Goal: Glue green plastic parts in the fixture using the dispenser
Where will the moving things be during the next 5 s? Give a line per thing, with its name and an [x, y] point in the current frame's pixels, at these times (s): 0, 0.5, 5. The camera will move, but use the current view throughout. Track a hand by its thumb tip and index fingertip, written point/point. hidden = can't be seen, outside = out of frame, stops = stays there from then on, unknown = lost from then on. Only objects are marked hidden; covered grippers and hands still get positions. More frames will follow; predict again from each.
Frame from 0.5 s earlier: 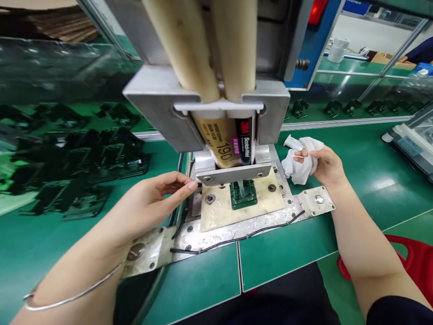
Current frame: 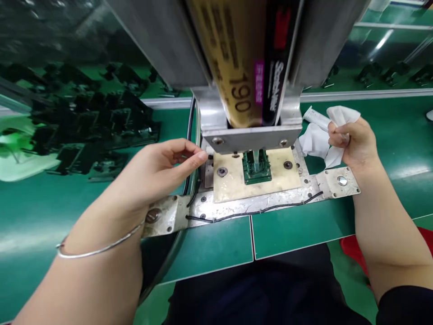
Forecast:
left hand: [207, 157]/[202, 160] [215, 159]/[208, 148] unknown
right hand: [337, 132]/[341, 127] [324, 129]/[345, 133] [315, 137]/[323, 135]

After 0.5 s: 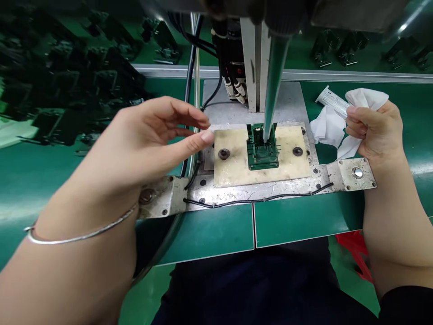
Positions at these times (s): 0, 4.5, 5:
white wiping tissue: [364, 103] [359, 113] [388, 123]
right hand: [345, 112]/[369, 119] [331, 122]/[339, 121] [367, 122]/[375, 123]

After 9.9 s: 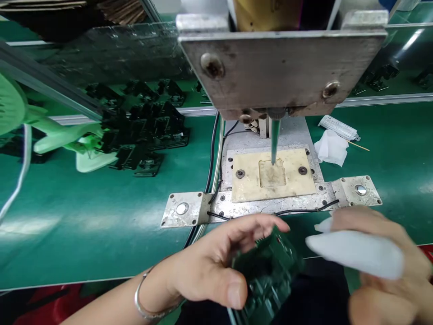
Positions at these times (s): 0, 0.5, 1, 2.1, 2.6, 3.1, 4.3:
white wiping tissue: [357, 253] [306, 297] [307, 280] [368, 143] [365, 142] [366, 141] [349, 168]
green plastic part: [265, 278] [272, 264] [277, 252] hidden hidden hidden hidden
right hand: [333, 307]/[329, 260] [298, 278]/[294, 298] [298, 267]/[291, 282] [353, 138]/[352, 144] [350, 136]/[347, 144] [352, 134]/[349, 142] [347, 190]/[345, 181]

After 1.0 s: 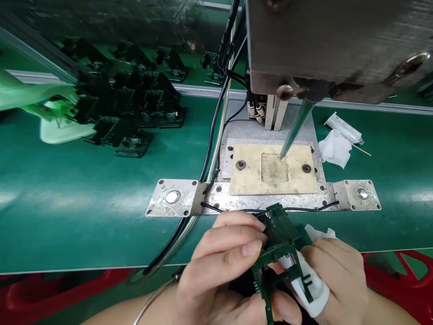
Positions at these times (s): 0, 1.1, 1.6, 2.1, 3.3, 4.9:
white wiping tissue: [308, 282] [370, 148] [367, 146] [368, 145] [351, 170] [343, 165]
right hand: [300, 268]/[289, 283] [356, 140]/[353, 147] [354, 139]/[349, 146] [357, 136]/[351, 144] [347, 192]/[344, 182] [334, 183]/[334, 176]

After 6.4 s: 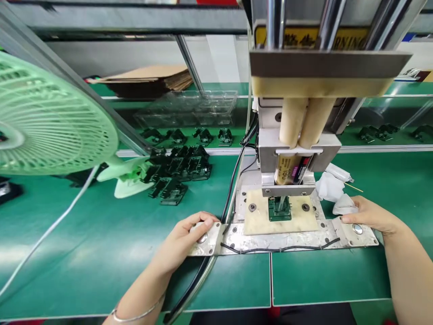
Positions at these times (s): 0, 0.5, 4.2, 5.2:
green plastic part: hidden hidden [237, 207] [278, 207]
left hand: [215, 218]/[216, 226] [215, 220]/[212, 224] [243, 194]/[238, 187] unknown
right hand: [339, 219]/[346, 217] [339, 219]/[341, 215] [337, 222]/[345, 218] [352, 237]/[341, 221]

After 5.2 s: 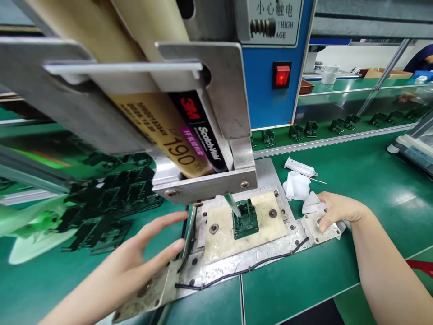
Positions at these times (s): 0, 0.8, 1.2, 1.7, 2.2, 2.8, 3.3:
right hand: [321, 236]/[312, 220] [309, 224]/[314, 218] stops

